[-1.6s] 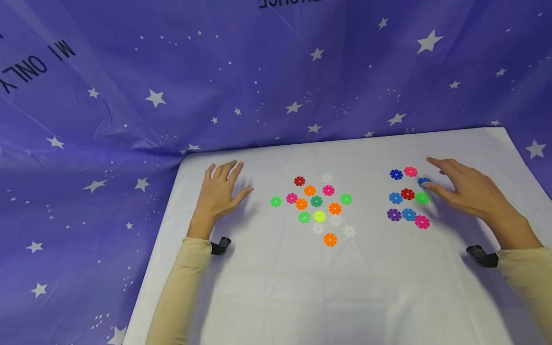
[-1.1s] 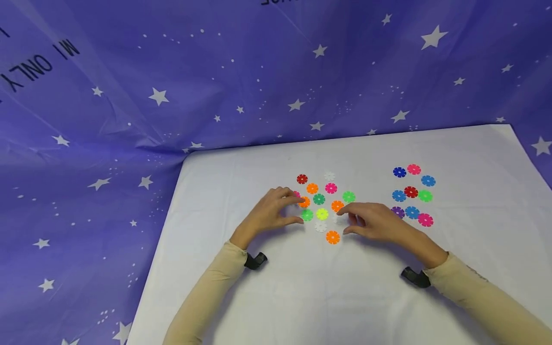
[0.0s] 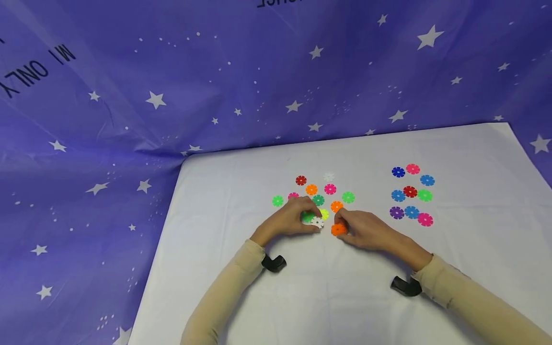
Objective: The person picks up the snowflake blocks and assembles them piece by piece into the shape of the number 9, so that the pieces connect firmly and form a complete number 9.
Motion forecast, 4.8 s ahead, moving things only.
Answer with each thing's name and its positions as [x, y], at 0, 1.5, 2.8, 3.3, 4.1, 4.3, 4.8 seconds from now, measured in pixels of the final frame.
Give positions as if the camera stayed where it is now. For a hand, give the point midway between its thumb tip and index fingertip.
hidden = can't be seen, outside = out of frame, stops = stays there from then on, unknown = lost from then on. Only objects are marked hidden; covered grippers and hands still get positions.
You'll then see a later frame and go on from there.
white snowflake block: [317, 222] [310, 205] [304, 202] [303, 203] [305, 208] [306, 209] [307, 212]
orange snowflake block: [339, 229] [321, 204] [316, 202] stops
white snowflake block: [338, 220] [338, 220] [338, 220] [337, 218] [326, 203] stops
left hand: [319, 226] [312, 208] stops
right hand: [337, 233] [321, 206] [339, 224] [336, 221] [327, 204] stops

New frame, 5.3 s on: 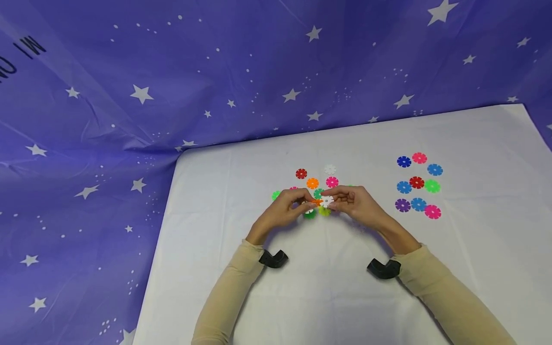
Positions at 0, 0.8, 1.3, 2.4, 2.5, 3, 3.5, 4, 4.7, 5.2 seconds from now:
white snowflake block: [309, 211] [293, 202] hidden [298, 201] [296, 199] [297, 201] [297, 202] [299, 203] [301, 205] [293, 201]
orange snowflake block: [317, 202] [303, 199] [306, 200] [308, 198] [306, 197] [306, 196] [306, 197] [306, 199] [309, 202] [299, 198]
white snowflake block: [327, 201] [314, 201] [316, 202] [319, 198] [316, 195] [316, 194] [315, 194] [317, 196] [318, 200] [309, 194]
yellow snowflake block: [324, 211] [324, 211] [327, 209] [327, 197] [328, 195] [329, 195] [328, 196] [328, 197] [329, 200] [319, 195]
left hand: [314, 209] [302, 200] [309, 194] [311, 195] [309, 193] [312, 196] [314, 197] [316, 198] [318, 203] [309, 196]
right hand: [326, 202] [322, 212] [324, 212] [326, 200] [327, 199] [328, 198] [327, 200] [327, 201] [325, 204] [337, 197]

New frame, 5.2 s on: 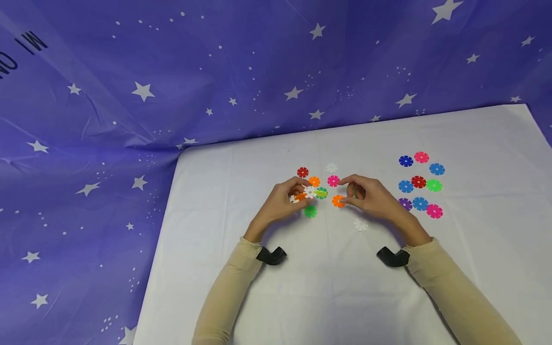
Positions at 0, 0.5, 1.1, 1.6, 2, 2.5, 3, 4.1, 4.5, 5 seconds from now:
orange snowflake block: [338, 201] [341, 203] [336, 195] [334, 194] [333, 193] [332, 193] [332, 194] [323, 192] stops
light green snowflake block: [352, 190] hidden hidden hidden hidden hidden hidden [353, 188] [351, 192] [341, 194]
right hand: [339, 196] [339, 206] [334, 197] [330, 196] [329, 195] [328, 194] [329, 195] [349, 190] [348, 194] [340, 195]

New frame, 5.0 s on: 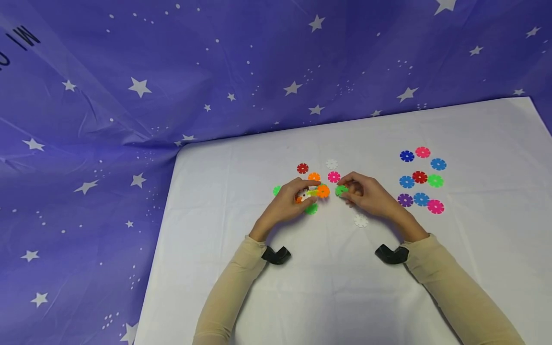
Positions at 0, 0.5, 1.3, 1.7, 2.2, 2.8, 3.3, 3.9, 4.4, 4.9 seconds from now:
light green snowflake block: [342, 191] [337, 192] [334, 192] [333, 196] [334, 195] [332, 197] [333, 200] [334, 195] stops
white snowflake block: [361, 220] [361, 220] [361, 220] [361, 220] [361, 220] [361, 220] [361, 221] [347, 196] stops
left hand: [317, 193] [320, 191] [321, 195] [320, 196] [323, 195] [322, 195] [322, 197] [328, 196] stops
right hand: [340, 191] [336, 192] [332, 196] [331, 200] [331, 198] [359, 221] [361, 224] [349, 201] [345, 197] [344, 199]

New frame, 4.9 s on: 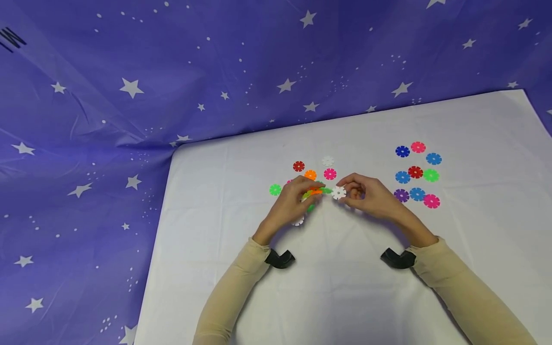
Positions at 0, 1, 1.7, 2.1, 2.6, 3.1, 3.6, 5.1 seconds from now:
white snowflake block: [298, 221] [298, 227] [298, 227] [301, 229] [306, 226] [298, 225] [288, 222] [287, 223]
orange snowflake block: hidden [299, 218] [299, 219] [302, 220] [305, 219] [298, 218] [288, 215] [286, 214]
orange snowflake block: [315, 192] hidden hidden hidden [315, 190] [311, 191] [298, 189] [294, 186]
light green snowflake block: [326, 191] [324, 192] [322, 191] [324, 192] [325, 187] [322, 188] [307, 186] [302, 183]
white snowflake block: [339, 193] [333, 193] [331, 192] [334, 192] [334, 188] [330, 190] [316, 185] [312, 181]
left hand: [322, 193] [320, 193] [319, 193] [321, 194] [323, 189] [317, 192] [309, 187] [311, 183]
right hand: [340, 196] [333, 193] [330, 193] [332, 190] [333, 186] [334, 181] [327, 176] [321, 186]

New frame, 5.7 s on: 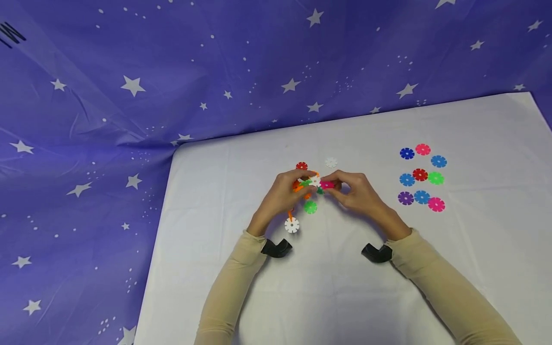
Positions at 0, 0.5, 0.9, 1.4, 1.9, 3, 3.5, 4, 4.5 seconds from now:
white snowflake block: [292, 225] [293, 226] [296, 226] [291, 222] [317, 229] [307, 236] [308, 237] [306, 237] [296, 233]
orange snowflake block: [291, 216] [292, 217] [294, 217] [289, 213] [307, 221] [300, 227] [301, 229] [301, 227] [290, 225]
white snowflake block: hidden hidden hidden hidden [299, 217] [294, 220] [295, 221] [294, 219] [284, 217]
yellow snowflake block: hidden hidden hidden hidden [297, 205] [295, 209] [295, 210] [295, 209] [285, 207]
orange snowflake block: [297, 187] [298, 187] [301, 187] [294, 186] [299, 197] [299, 204] [298, 204] [299, 203] hidden
light green snowflake block: [305, 183] [307, 184] [307, 184] [299, 182] hidden hidden hidden [301, 188] [291, 187]
white snowflake block: [315, 181] [316, 182] [316, 182] [309, 179] [304, 181] [310, 187] [308, 188] [310, 186] [298, 184]
pink snowflake block: [327, 185] [329, 185] [328, 184] [319, 182] [312, 175] [320, 186] [317, 187] [320, 185] [307, 183]
white snowflake block: [330, 162] [330, 162] [330, 162] [330, 162] [330, 168] [332, 184] [328, 185] [330, 183] [317, 182]
right hand: [323, 188] [323, 190] [321, 188] [332, 163] [331, 170] [330, 184] stops

